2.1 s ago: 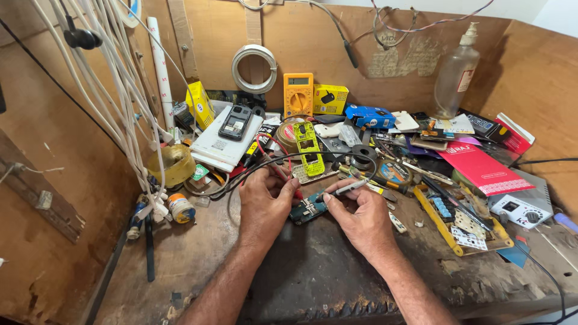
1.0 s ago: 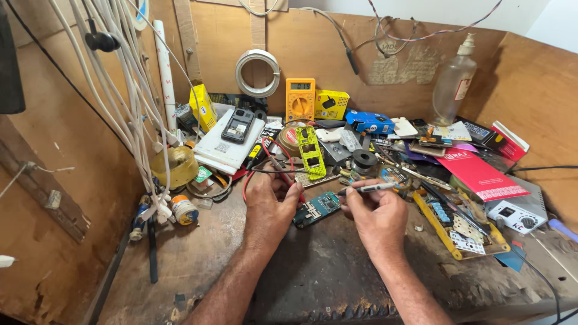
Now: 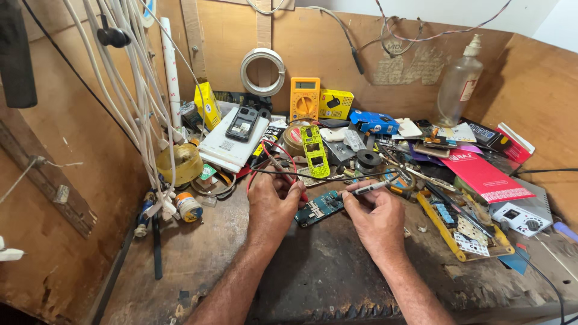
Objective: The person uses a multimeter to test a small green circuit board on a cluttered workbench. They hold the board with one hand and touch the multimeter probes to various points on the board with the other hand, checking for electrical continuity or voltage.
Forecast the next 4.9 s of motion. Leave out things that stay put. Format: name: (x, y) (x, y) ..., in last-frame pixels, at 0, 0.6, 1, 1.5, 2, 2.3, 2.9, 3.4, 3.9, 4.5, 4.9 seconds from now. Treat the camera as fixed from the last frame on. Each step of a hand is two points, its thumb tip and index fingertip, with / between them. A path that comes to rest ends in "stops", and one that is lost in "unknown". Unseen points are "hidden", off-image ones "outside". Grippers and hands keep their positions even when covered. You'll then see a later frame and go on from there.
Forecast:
grey multimeter probe with black lead: (368, 188) (367, 188) (367, 187) (369, 188) (370, 188) (366, 189) (360, 191) (357, 192) (358, 193) (368, 189) (364, 189)

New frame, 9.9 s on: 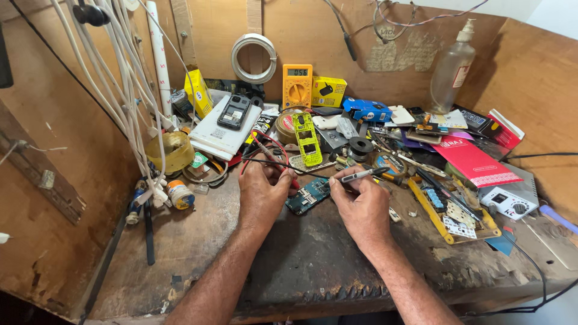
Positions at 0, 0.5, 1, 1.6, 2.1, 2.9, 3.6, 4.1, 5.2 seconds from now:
red multimeter probe: (273, 159) (274, 159) (274, 158) (273, 157) (273, 159) (272, 159) (277, 152) (295, 167) (288, 151)
grey multimeter probe with black lead: (357, 175) (356, 177) (356, 176) (364, 173) (364, 174) (365, 173) (365, 169) (369, 169) (358, 169)
left hand: (291, 171)/(287, 164) (291, 171)/(287, 164) (290, 171)/(287, 162) (291, 170)/(291, 172) (291, 170)/(287, 167) (290, 170)/(287, 168) (281, 162)/(285, 151) (308, 202)/(302, 173) (286, 162)/(292, 154)
right hand: (333, 182)/(337, 181) (332, 183)/(336, 183) (332, 185)/(336, 183) (340, 177)/(343, 175) (342, 178)/(346, 175) (341, 176)/(345, 174) (345, 172)/(345, 172) (348, 171)/(347, 171) (333, 181)/(337, 177)

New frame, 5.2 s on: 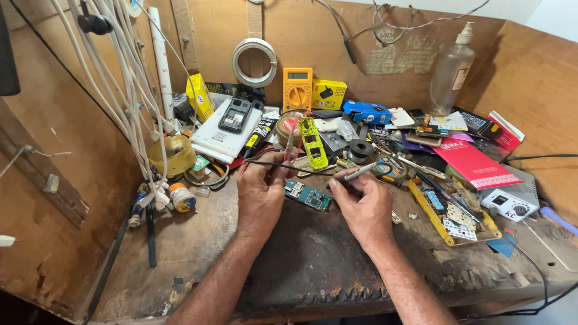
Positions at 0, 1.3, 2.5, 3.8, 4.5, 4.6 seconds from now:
red multimeter probe: (289, 153) (274, 164) (278, 162) (281, 154) stops
grey multimeter probe with black lead: (359, 172) (351, 181) (343, 184) (353, 176) stops
left hand: (287, 164)/(293, 156) (288, 174)/(280, 163) (291, 175)/(281, 165) (295, 166)/(286, 156) stops
right hand: (334, 184)/(338, 179) (324, 190)/(325, 188) (318, 196)/(319, 193) (328, 184)/(331, 183) stops

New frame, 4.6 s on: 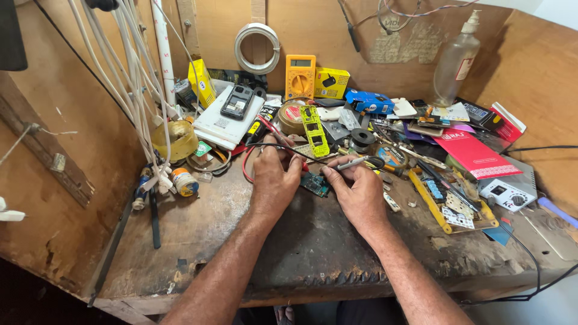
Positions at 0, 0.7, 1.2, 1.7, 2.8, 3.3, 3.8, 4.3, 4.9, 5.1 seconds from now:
red multimeter probe: (282, 140) (284, 141) (283, 140) (283, 141) (282, 141) (282, 140) (283, 140) (282, 140) (310, 147) (287, 151)
grey multimeter probe with black lead: (351, 163) (351, 164) (360, 164) (359, 163) (359, 164) (359, 163) (360, 163) (358, 164) (319, 154) (278, 146)
left hand: (298, 155)/(290, 142) (301, 156)/(291, 144) (299, 155)/(288, 145) (300, 155)/(289, 145) (298, 155)/(289, 145) (299, 156)/(288, 145) (299, 155)/(289, 145) (299, 156)/(288, 146) (321, 165)/(315, 153) (292, 146)/(288, 147)
right hand: (326, 170)/(328, 168) (328, 170)/(331, 169) (339, 170)/(340, 171) (338, 170)/(338, 172) (337, 172)/(337, 173) (337, 172)/(338, 173) (336, 172)/(336, 172) (332, 173)/(334, 172) (327, 171)/(323, 156) (327, 166)/(330, 151)

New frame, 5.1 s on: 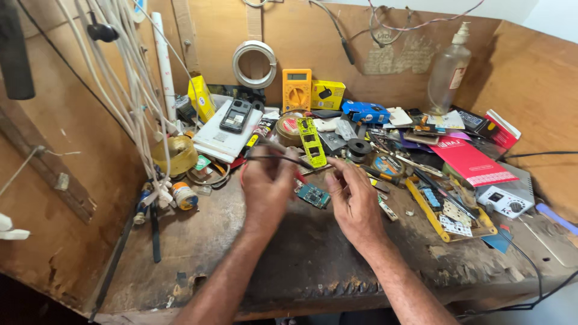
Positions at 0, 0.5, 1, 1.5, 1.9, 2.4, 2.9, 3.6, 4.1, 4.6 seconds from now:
green circuit board: (310, 194) (304, 190) (314, 190) (309, 187) (316, 181) (318, 182) (321, 189) (315, 177) stops
red multimeter probe: (284, 164) (248, 165) (241, 163) stops
grey multimeter probe with black lead: (275, 159) (233, 162) (232, 168) stops
left hand: (290, 158)/(286, 159) (243, 155)/(254, 173) (293, 183)/(301, 160) (302, 189)/(304, 178) (304, 188)/(305, 174) (297, 178)/(291, 159) (298, 178)/(294, 159) (299, 181)/(295, 173) (297, 191)/(302, 179) (309, 193)/(304, 162)
right hand: (325, 177)/(327, 163) (306, 203)/(314, 179) (313, 201)/(327, 171) (330, 180)/(332, 175) (335, 179)/(336, 172) (314, 199)/(326, 162) (310, 202)/(322, 176) (337, 183)/(336, 176) (344, 187)/(338, 169) (354, 183)/(347, 160)

